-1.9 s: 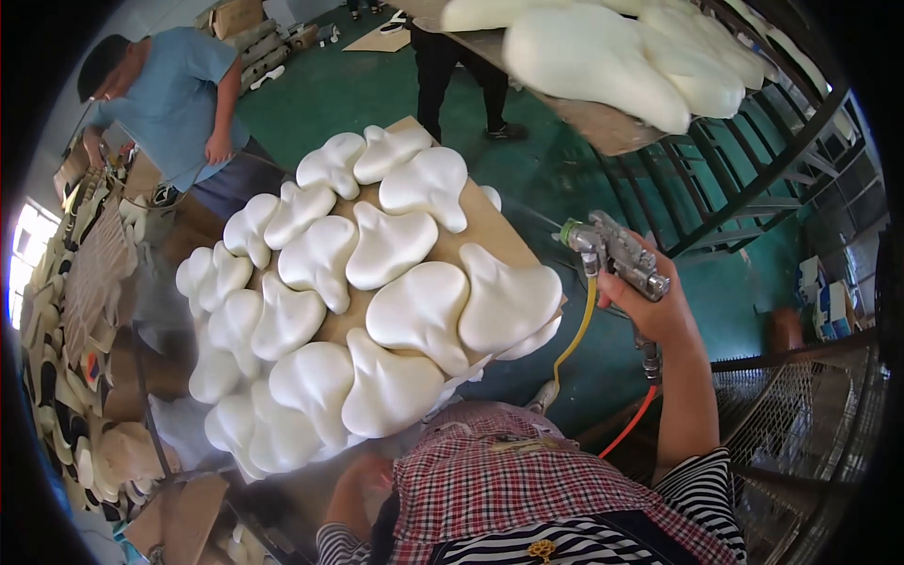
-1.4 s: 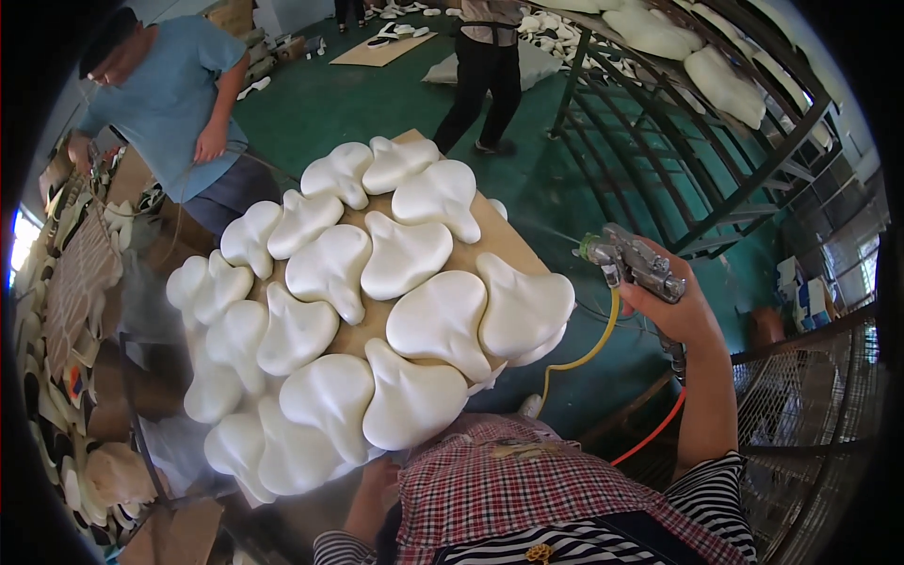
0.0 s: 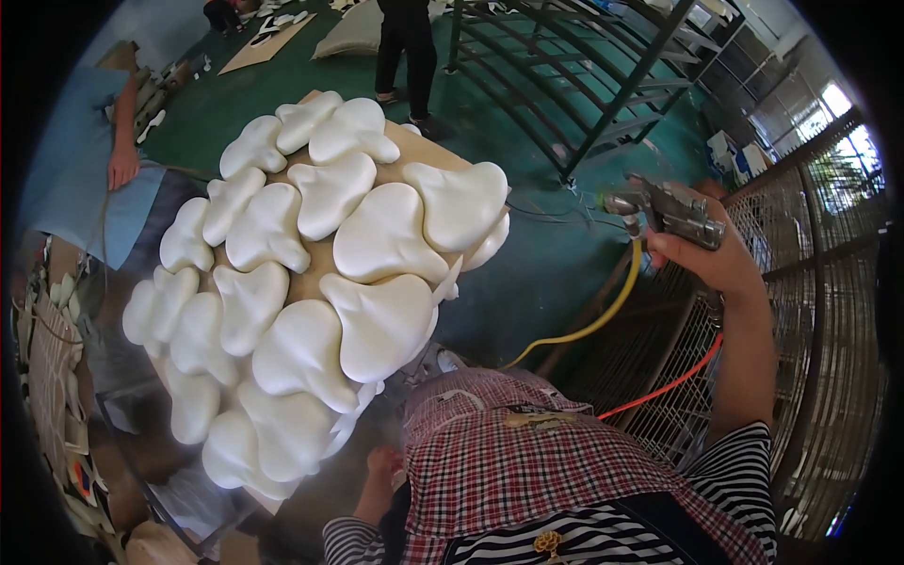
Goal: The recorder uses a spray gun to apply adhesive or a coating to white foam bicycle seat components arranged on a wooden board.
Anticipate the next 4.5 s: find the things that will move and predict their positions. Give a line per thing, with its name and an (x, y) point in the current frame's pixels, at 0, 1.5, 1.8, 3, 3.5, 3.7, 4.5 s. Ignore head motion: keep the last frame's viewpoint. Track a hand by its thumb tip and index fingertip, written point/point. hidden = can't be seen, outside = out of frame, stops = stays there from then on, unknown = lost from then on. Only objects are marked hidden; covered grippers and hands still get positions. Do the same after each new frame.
metal spray gun with hoses: (670, 213) (459, 221) (477, 204) (632, 325) (635, 333) (649, 345) (578, 452)
left hand: (389, 446)/(392, 447) (365, 500)/(364, 502) (365, 504)/(365, 503) (373, 492)/(372, 492) (380, 500)/(382, 500) (381, 502)/(383, 503) (369, 509)/(371, 506)
right hand: (659, 250)/(641, 200) (450, 273)/(446, 236) (474, 252)/(455, 206) (620, 367)/(604, 293) (626, 368)/(609, 307) (643, 374)/(627, 319) (564, 486)/(554, 420)

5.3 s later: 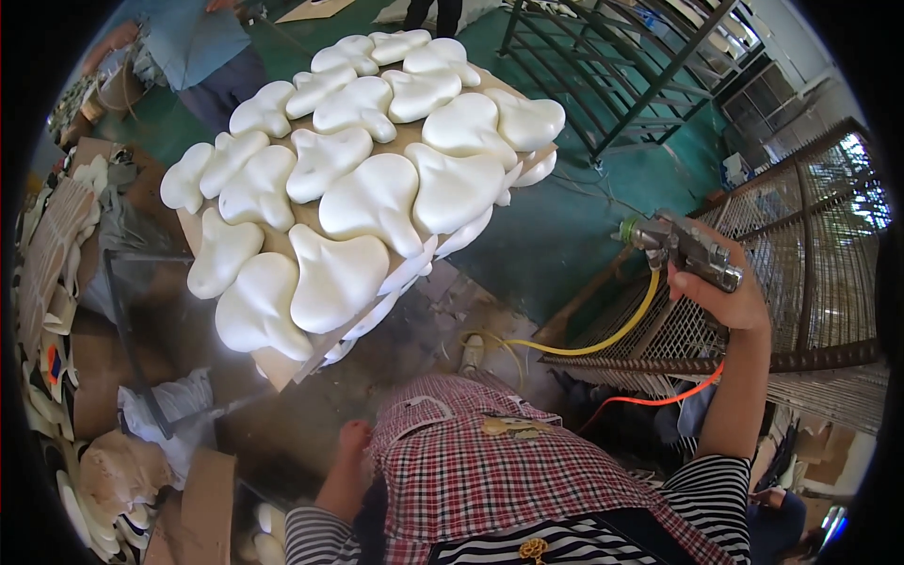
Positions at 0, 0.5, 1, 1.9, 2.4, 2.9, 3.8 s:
metal spray gun with hoses: (682, 249) (639, 262) (587, 237) (619, 177) (611, 220) (595, 266) (510, 74)
left hand: (366, 424)/(368, 425) (528, 295)/(535, 256) (677, 296)/(715, 259) (372, 423)/(372, 424) (370, 411)/(369, 408) (347, 426)/(352, 428) (363, 431)/(366, 430)
right hand: (681, 280)/(670, 225) (637, 294)/(625, 247) (638, 304)/(624, 262) (624, 212)/(600, 166) (626, 255)/(594, 205) (608, 300)/(576, 247) (516, 111)/(489, 74)

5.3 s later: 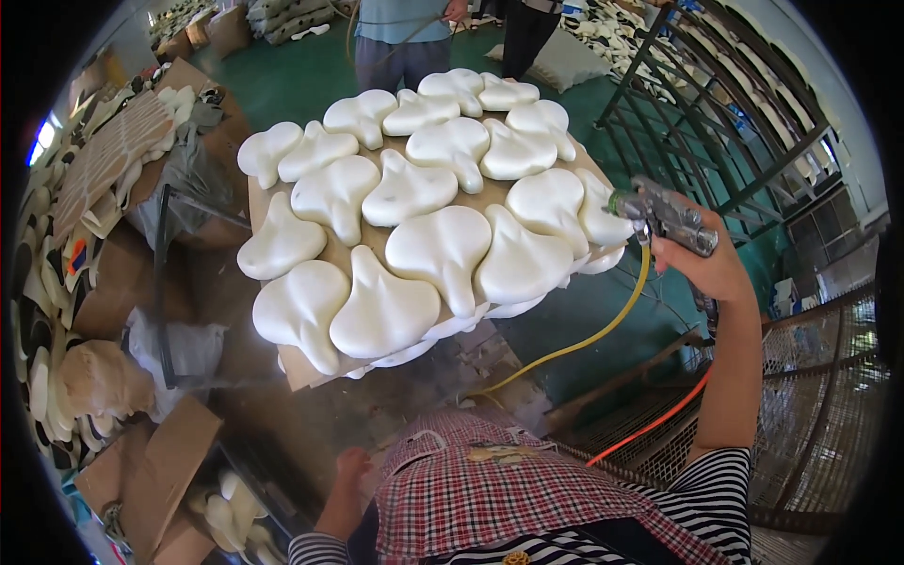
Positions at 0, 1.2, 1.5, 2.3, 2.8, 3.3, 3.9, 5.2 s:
metal spray gun with hoses: (664, 216) (579, 459) (587, 492) (554, 508) (477, 515) (441, 496) (467, 497) (660, 258)
left hand: (364, 451)/(365, 450) (342, 484)/(345, 484) (342, 487)/(345, 487) (341, 486)/(343, 484) (343, 495)/(346, 496) (344, 483)/(346, 481) (341, 477)/(343, 474) (465, 364)/(464, 361)
right hand: (657, 246)/(645, 203) (570, 496)/(568, 429) (573, 525)/(582, 455) (540, 546)/(541, 484) (481, 544)/(462, 483) (445, 535)/(431, 469) (470, 534)/(455, 467) (662, 295)/(642, 242)

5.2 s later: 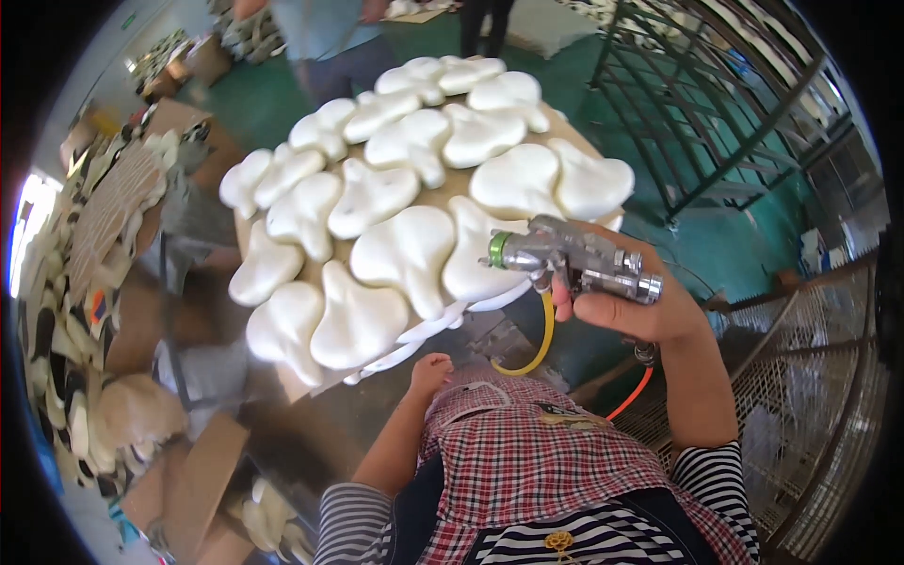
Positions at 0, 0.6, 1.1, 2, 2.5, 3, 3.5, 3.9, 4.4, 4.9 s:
metal spray gun with hoses: (576, 258) (825, 223) (762, 154) (714, 154) (749, 197) (775, 245) (780, 218) (744, 182) (706, 143) (689, 112)
wooden board of white foam bicycle seats: (403, 202) (403, 202) (414, 208) (446, 142) (530, 51) (632, 33) (648, 39) stops
left hand: (449, 363)/(450, 360) (439, 316)/(446, 314) (441, 302)/(448, 288) (468, 204)/(471, 199) (541, 146)/(540, 143) (658, 96)/(660, 98) (712, 130)/(714, 133) (627, 198)/(620, 208) (457, 373)/(458, 381) (457, 338)/(459, 344)
right hand: (576, 311)/(552, 240) (820, 231)/(813, 220) (752, 160)/(748, 162) (706, 159)/(707, 147) (742, 198)/(743, 189) (768, 242)/(771, 237) (781, 219)/(773, 213) (749, 192)/(734, 177) (704, 154)/(693, 133) (689, 126)/(677, 106)

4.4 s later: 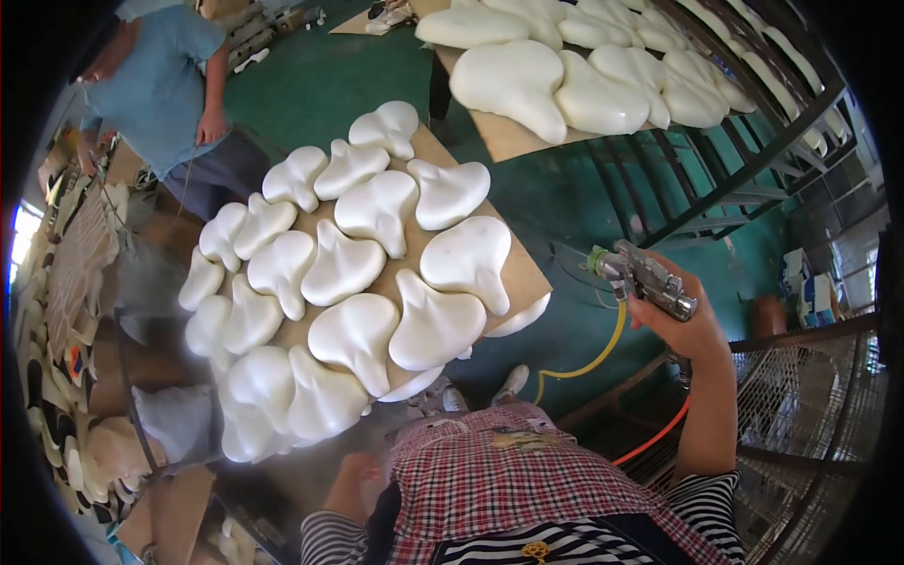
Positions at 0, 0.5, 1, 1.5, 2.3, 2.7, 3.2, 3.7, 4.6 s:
metal spray gun with hoses: (646, 278) (624, 234) (629, 263) (642, 334) (614, 448) (613, 473) (556, 470) (479, 383) (487, 426)
left hand: (378, 446)/(380, 452) (375, 416)/(379, 419) (372, 423)/(375, 426) (378, 430)/(380, 433) (358, 458)/(358, 459) (349, 470)/(348, 471) (338, 470)/(340, 474) (334, 497)/(331, 497) (330, 481)/(333, 483)
right hand: (634, 302)/(630, 255) (614, 265)/(609, 216) (617, 293)/(612, 252) (623, 371)/(625, 320) (591, 472)/(606, 425) (587, 492)/(604, 451) (526, 486)/(543, 442) (458, 419)/(469, 361) (464, 457)/(469, 404)

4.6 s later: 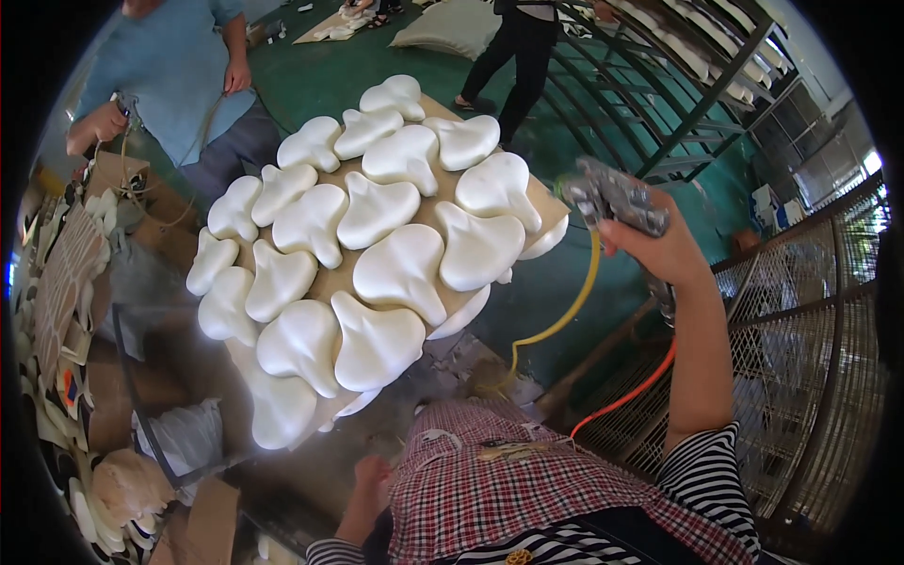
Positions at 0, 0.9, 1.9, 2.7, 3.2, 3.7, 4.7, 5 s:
metal spray gun with hoses: (616, 196) (667, 330) (591, 298) (573, 273) (596, 363) (590, 415) (583, 431) (542, 416)
left hand: (380, 457)/(383, 460) (382, 457)/(386, 462) (368, 479)/(373, 479) (370, 481)/(375, 481) (369, 480)/(373, 482) (364, 485)/(369, 492) (358, 485)/(362, 487) (355, 487)/(360, 489)
right hand: (606, 233)/(593, 192) (660, 357)/(656, 311) (579, 340)/(574, 294) (561, 314)/(551, 264) (580, 389)/(573, 334) (573, 448)/(569, 391) (570, 465)/(566, 409) (527, 446)/(520, 386)

